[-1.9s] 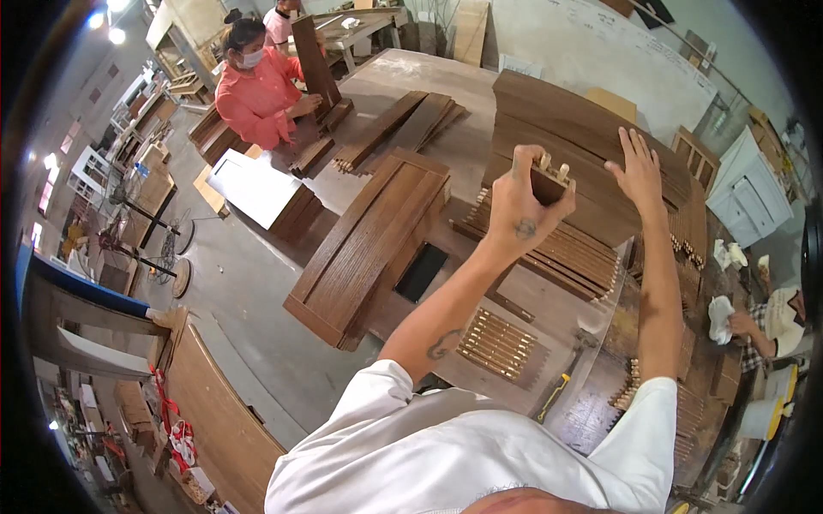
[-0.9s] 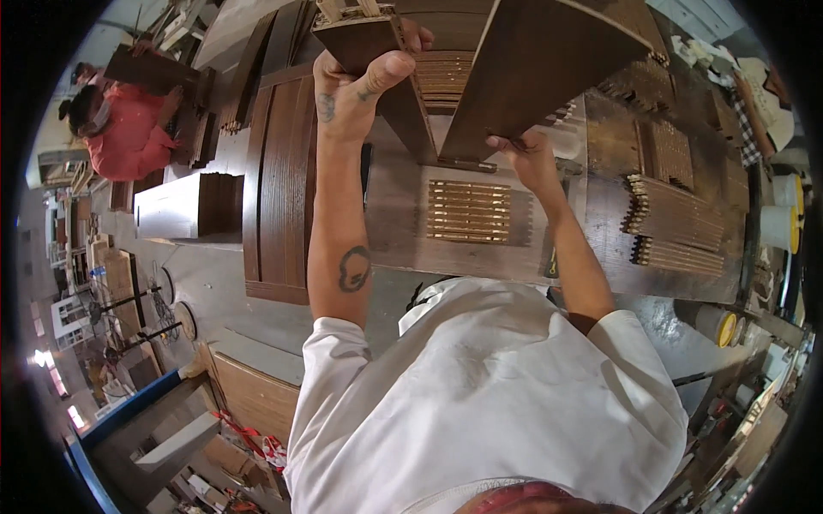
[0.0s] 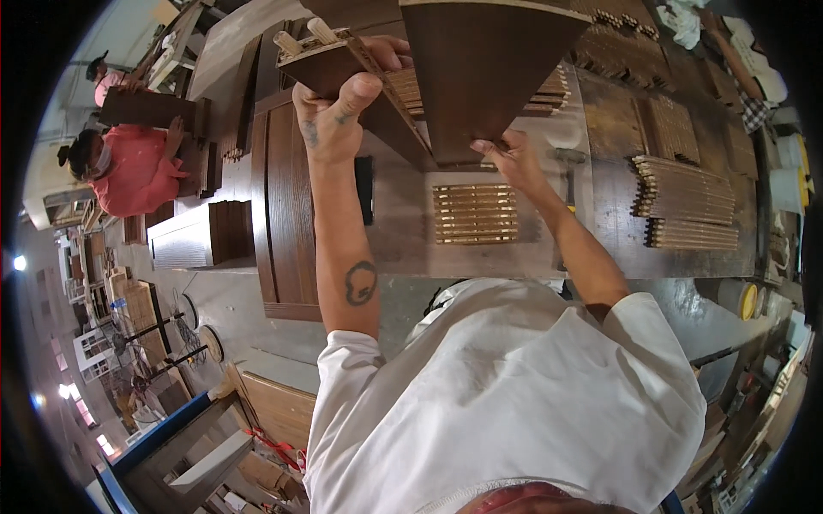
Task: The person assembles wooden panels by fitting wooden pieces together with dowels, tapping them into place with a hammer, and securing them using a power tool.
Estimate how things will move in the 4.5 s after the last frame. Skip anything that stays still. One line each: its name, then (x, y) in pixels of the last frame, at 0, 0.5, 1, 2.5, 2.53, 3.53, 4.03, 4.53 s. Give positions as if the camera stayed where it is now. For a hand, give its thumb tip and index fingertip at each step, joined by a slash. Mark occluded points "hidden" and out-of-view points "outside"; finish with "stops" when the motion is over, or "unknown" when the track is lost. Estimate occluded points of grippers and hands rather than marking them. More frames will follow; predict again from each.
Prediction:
long doweled wooden stile: (383, 113) (373, 115) (371, 119) (351, 47) (350, 44) (373, 145) (391, 142) (375, 129)
wide dark wooden panel: (478, 75) (453, 81) (469, 76) (439, 101) (437, 100) (421, 102) (415, 98) (413, 95)
left hand: (370, 90)/(379, 67) (365, 86)/(354, 70) (385, 85)/(371, 69) (385, 5)/(323, 17) (377, 2)/(317, 19) (297, 55)/(267, 75) (300, 46)/(297, 71) (303, 41)/(302, 59)
right hand: (471, 146)/(470, 134) (467, 149)/(466, 140) (460, 154)/(466, 144) outside outside (505, 79)/(492, 44) (521, 145)/(527, 131) (527, 133)/(534, 112)

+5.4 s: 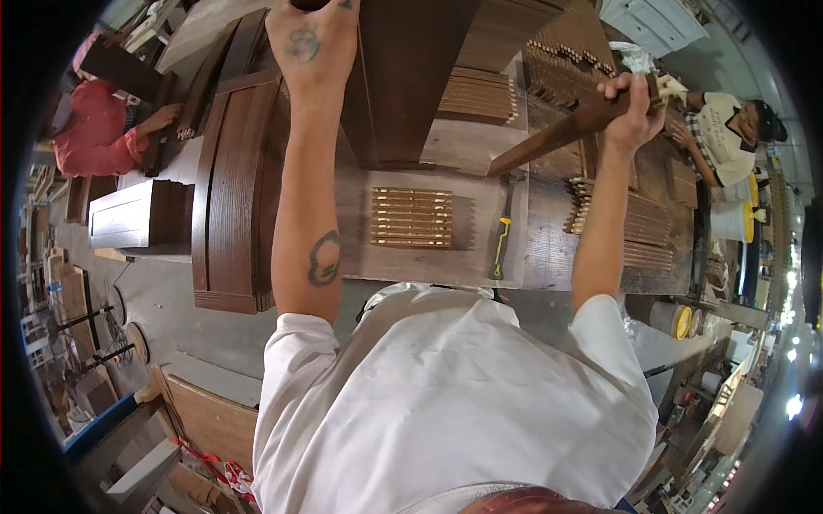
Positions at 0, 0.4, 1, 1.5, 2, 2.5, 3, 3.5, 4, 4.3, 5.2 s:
long doweled wooden stile: (356, 103) (349, 124) (352, 129) (349, 133) (349, 144) hidden hidden hidden outside outside outside
wide dark wooden panel: (409, 71) (397, 78) (395, 74) (397, 80) (396, 78) (397, 70) (388, 74) (376, 74) (422, 48) (430, 23) (428, 25)
long doweled wooden stile: (566, 131) (569, 110) (531, 125) (521, 104) (524, 119) (503, 103) (457, 85) (446, 88) (454, 80) (467, 60) (458, 97)
left hand: outside outside outside outside outside outside outside outside (460, 10)/outside (486, 46)/outside (501, 61)/outside
right hand: (643, 84)/(634, 74) (700, 76)/(679, 68) (648, 68)/(654, 78) (608, 32)/(636, 56) (628, 54)/(653, 82) (583, 17)/(619, 36) outside/(531, 2) outside (451, 37)/(490, 22) (433, 69)/(493, 30) (500, 198)/(508, 195)

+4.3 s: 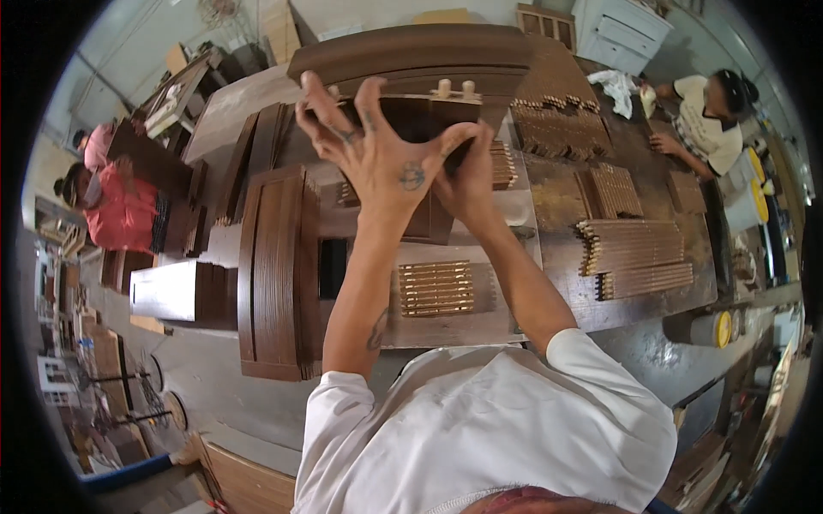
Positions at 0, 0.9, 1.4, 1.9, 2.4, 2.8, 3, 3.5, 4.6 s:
long doweled wooden stile: (329, 108) (345, 111) (347, 110) (344, 121) (345, 119) (343, 117) (348, 132) (356, 170) (363, 184)
wide dark wooden panel: (418, 122) (413, 130) (405, 128) (406, 136) (408, 136) (407, 132) (402, 178) (399, 165) (408, 169)
long doweled wooden stile: (453, 148) (447, 184) (446, 183) (440, 191) (444, 189) (443, 186) (445, 183) (447, 176) (451, 182)
hammer with yellow and black handle: (521, 235) (527, 280) (535, 59) (582, 42) (524, 69) (498, 54) (494, 58) outside (517, 242)
left hand: (464, 133)/(381, 83) (476, 146)/(380, 81) (478, 146)/(385, 86) (476, 151)/(382, 85) (474, 149)/(382, 89) (472, 149)/(378, 83) (412, 126)/(320, 81) (375, 128)/(364, 114) (359, 115)/(343, 91)
right hand: (430, 159)/(469, 115) (518, 259)/(525, 255) (556, 60)/(569, 69) (556, 43)/(555, 41) (526, 79)/(548, 72) (488, 82)/(512, 75) (496, 80)/(510, 73) (354, 14)/(370, 7) (512, 241)/(516, 242)

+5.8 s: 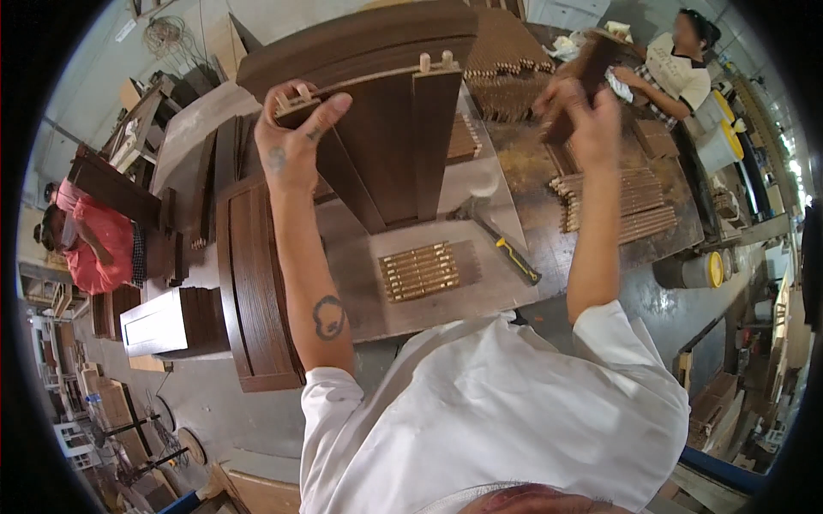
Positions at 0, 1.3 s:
short wooden rail: (579, 85) (319, 55)
left hand: (343, 100)/(311, 93) (363, 104)/(335, 90)
right hand: (564, 82)/(555, 79) (347, 65)/(350, 36)

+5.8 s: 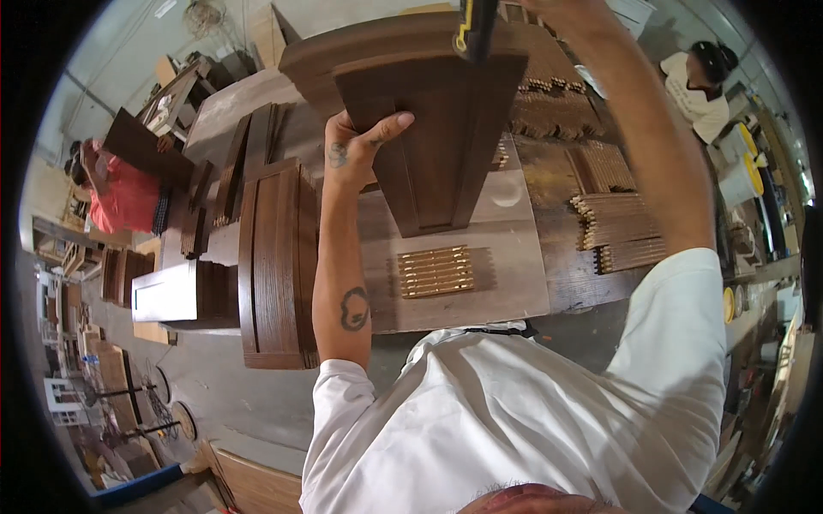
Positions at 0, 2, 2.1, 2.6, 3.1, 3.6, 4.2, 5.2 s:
long doweled wooden stile: (390, 173) (277, 188) (217, 232) (204, 257) (242, 259) (241, 257) (240, 267) (242, 271)
wide dark wooden panel: (435, 154) (316, 182) (262, 226) (236, 252) (268, 259) (267, 258) (267, 266) (265, 271)
long doweled wooden stile: (478, 157) (374, 189) (307, 234) (262, 252) (294, 257) (292, 255) (292, 262) (288, 272)
short wooden rail: (435, 229) (279, 345) (256, 369) (241, 369) (263, 352) (269, 352) (271, 357) (274, 362)
short wooden rail: (431, 77) outside (308, 36) (238, 133) (278, 164) (271, 165) (271, 165) (269, 172)
hammer with yellow and black handle: (476, 23) hidden hidden (526, 276) stops
left hand: (413, 116)/(404, 106) (312, 347)/(320, 319) (286, 362)/(274, 350) (234, 381)/(235, 363) (263, 336)/(243, 362) (268, 346)/(250, 366) (270, 352)/(254, 366) (396, 302)/(385, 287)

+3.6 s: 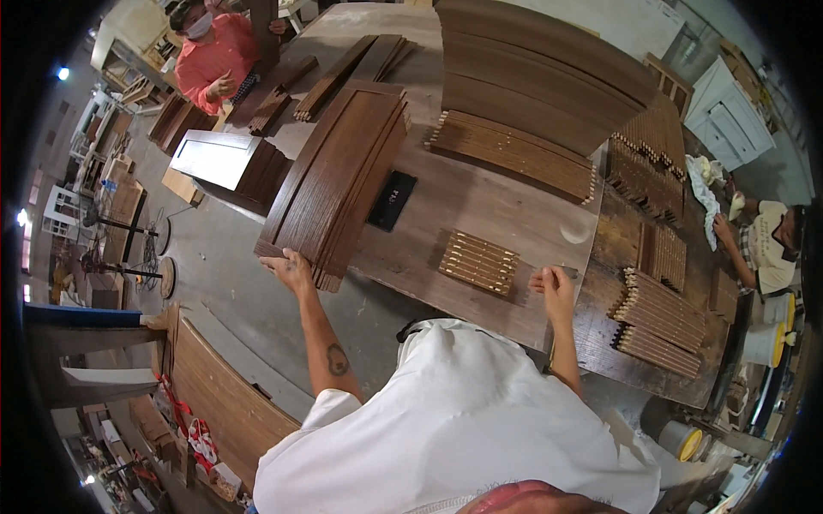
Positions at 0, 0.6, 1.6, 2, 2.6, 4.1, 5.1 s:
long doweled wooden stile: (508, 170) (508, 170) (508, 170) (508, 170) (508, 170) (513, 176) (506, 210)
left hand: (287, 248)/(260, 259) (287, 255)/(264, 261) (427, 270)/(425, 252) (433, 266)/(429, 247) (432, 238)/(435, 223) (419, 153)/(413, 152) (460, 282)/(443, 255)
right hand: (547, 270)/(541, 270) (547, 271)/(553, 268) (536, 279)/(539, 263) (541, 273)/(543, 260) (532, 260)/(534, 249) (625, 212)/(614, 205) (561, 151)/(513, 155)

